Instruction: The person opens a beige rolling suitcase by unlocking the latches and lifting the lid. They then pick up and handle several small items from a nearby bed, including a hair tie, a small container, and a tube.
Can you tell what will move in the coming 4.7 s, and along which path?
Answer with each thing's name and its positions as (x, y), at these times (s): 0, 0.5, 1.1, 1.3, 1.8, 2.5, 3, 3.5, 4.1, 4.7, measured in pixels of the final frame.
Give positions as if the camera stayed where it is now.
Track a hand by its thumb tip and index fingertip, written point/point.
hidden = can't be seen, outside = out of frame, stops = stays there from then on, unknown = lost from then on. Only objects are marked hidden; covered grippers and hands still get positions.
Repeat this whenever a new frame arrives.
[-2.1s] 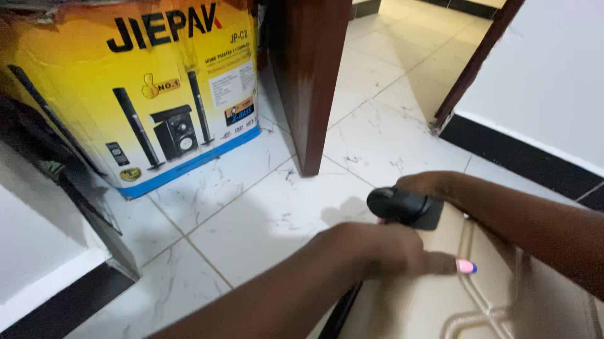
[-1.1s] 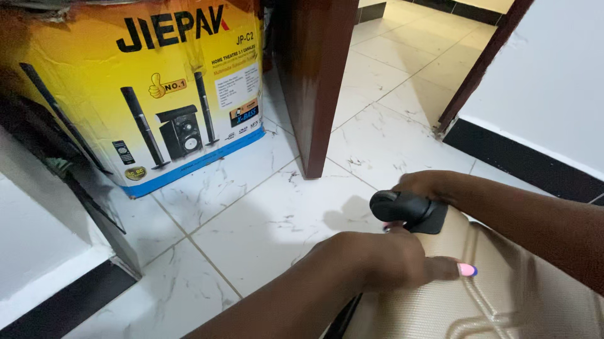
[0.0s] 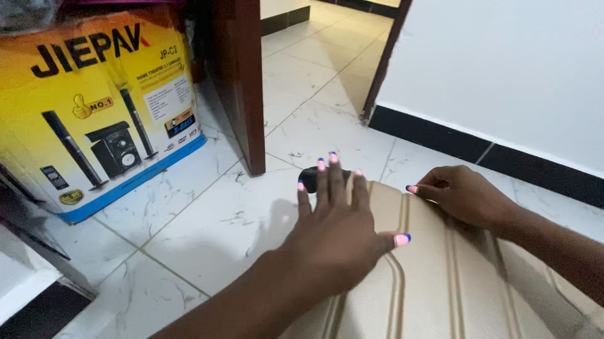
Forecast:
beige hard-shell rolling suitcase: (444, 278) (499, 324) outside outside outside outside outside outside outside outside
left hand: (402, 237)/(353, 175) outside/(415, 258) outside outside outside outside outside outside outside outside
right hand: (419, 191)/(422, 195) (436, 294)/(442, 258) outside outside outside outside outside outside outside outside

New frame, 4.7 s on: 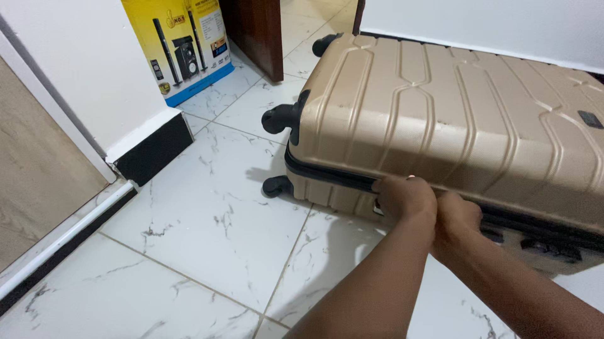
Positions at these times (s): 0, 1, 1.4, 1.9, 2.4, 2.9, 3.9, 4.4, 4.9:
beige hard-shell rolling suitcase: (448, 146) (447, 150) (446, 148) (446, 148) (447, 148) (443, 143) (446, 145) (458, 143) (470, 139)
left hand: (407, 178)/(389, 186) (397, 226)/(394, 208) (410, 223)/(399, 211) (408, 237)/(398, 216) (459, 208)/(432, 197) (442, 236)/(432, 218) (451, 230)/(442, 227) (470, 199)/(439, 195) (492, 139)/(475, 148)
right hand: (435, 206)/(435, 203) (448, 238)/(449, 207) (446, 236)/(447, 204) (501, 219)/(521, 218) (593, 218)/outside (512, 252)/(553, 221) (498, 244)/(499, 231) (486, 201)/(482, 200) (513, 166)/(510, 168)

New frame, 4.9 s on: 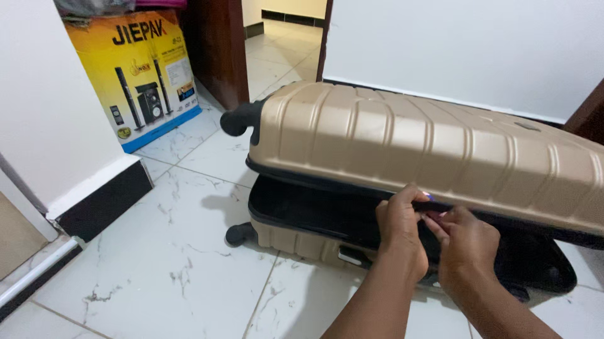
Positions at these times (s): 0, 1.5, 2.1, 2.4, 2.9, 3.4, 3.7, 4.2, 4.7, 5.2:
beige hard-shell rolling suitcase: (415, 184) (438, 188) (420, 194) (407, 195) (407, 196) (405, 201) (396, 197) (393, 190) (384, 194) (350, 207)
left hand: (423, 192)/(412, 199) (426, 210)/(419, 204) (394, 239)/(370, 249) (393, 253)/(385, 255) (387, 247)/(361, 282) (378, 252)/(362, 263) (374, 258)/(355, 257) (362, 254)/(349, 259) (364, 259)/(349, 263) (337, 268)/(330, 272)
right hand: (450, 213)/(448, 214) (419, 203)/(436, 136) (428, 178)/(430, 123) (425, 192)/(424, 135) (419, 189)/(422, 135) (419, 197)/(416, 139) (433, 203)/(412, 146) (430, 188)/(401, 126) (442, 190)/(409, 128) (358, 225)/(347, 173)

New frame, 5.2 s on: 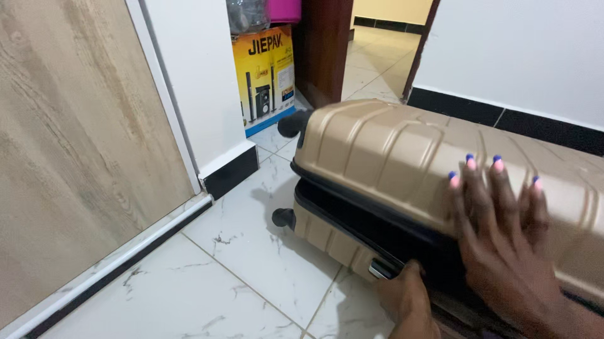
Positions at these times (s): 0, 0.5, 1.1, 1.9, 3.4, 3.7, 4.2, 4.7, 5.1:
beige hard-shell rolling suitcase: (444, 217) (443, 225) (494, 196) (553, 175) outside outside outside outside (587, 41)
left hand: (419, 270)/(409, 274) (395, 281)/(388, 305) (459, 181)/(411, 122) outside outside outside outside outside outside
right hand: (451, 234)/(450, 183) (465, 246)/(435, 174) (574, 196)/(514, 93) outside outside outside outside outside outside

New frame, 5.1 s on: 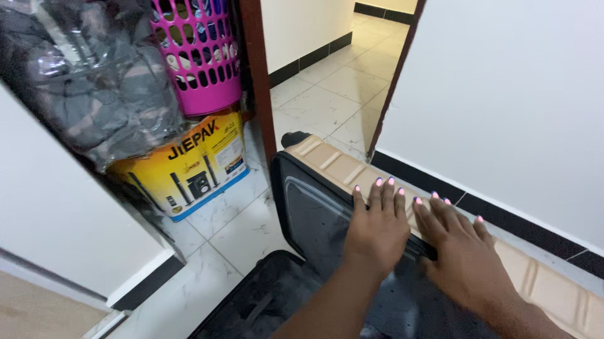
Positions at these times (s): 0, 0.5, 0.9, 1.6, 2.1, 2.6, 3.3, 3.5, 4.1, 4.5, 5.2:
beige hard-shell rolling suitcase: (392, 273) (395, 267) (374, 268) (356, 272) (353, 269) (337, 280) (316, 285) (314, 283) (339, 288) (390, 259) (390, 259)
left hand: (399, 227)/(399, 188) (401, 228)/(399, 194) (394, 225)/(393, 188) (409, 225)/(401, 188) (421, 219)/(409, 190) (417, 235)/(402, 207) (407, 232)/(394, 212) (402, 234)/(390, 213) (412, 228)/(402, 205) (423, 210)/(411, 195) (434, 142)/(423, 126)
right hand: (422, 261)/(420, 198) (441, 264)/(433, 220) (449, 241)/(442, 206) (445, 225)/(437, 201) (442, 216)/(437, 197) (435, 208)/(440, 208) (423, 215)/(427, 214) (425, 213)/(432, 209) (413, 221)/(410, 208) (418, 191)/(413, 193) (438, 117)/(418, 129)

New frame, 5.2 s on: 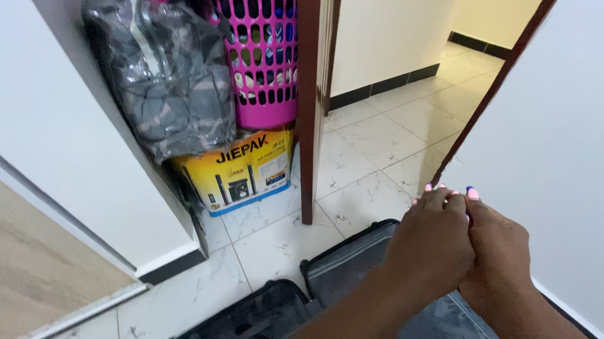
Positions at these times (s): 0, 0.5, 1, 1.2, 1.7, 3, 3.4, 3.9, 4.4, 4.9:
left hand: (461, 223)/(454, 201) (474, 189)/(473, 157) (550, 189)/(540, 145) outside unknown
right hand: (473, 198)/(450, 201) (499, 149)/(464, 163) (588, 132)/(526, 153) outside/(578, 161) unknown

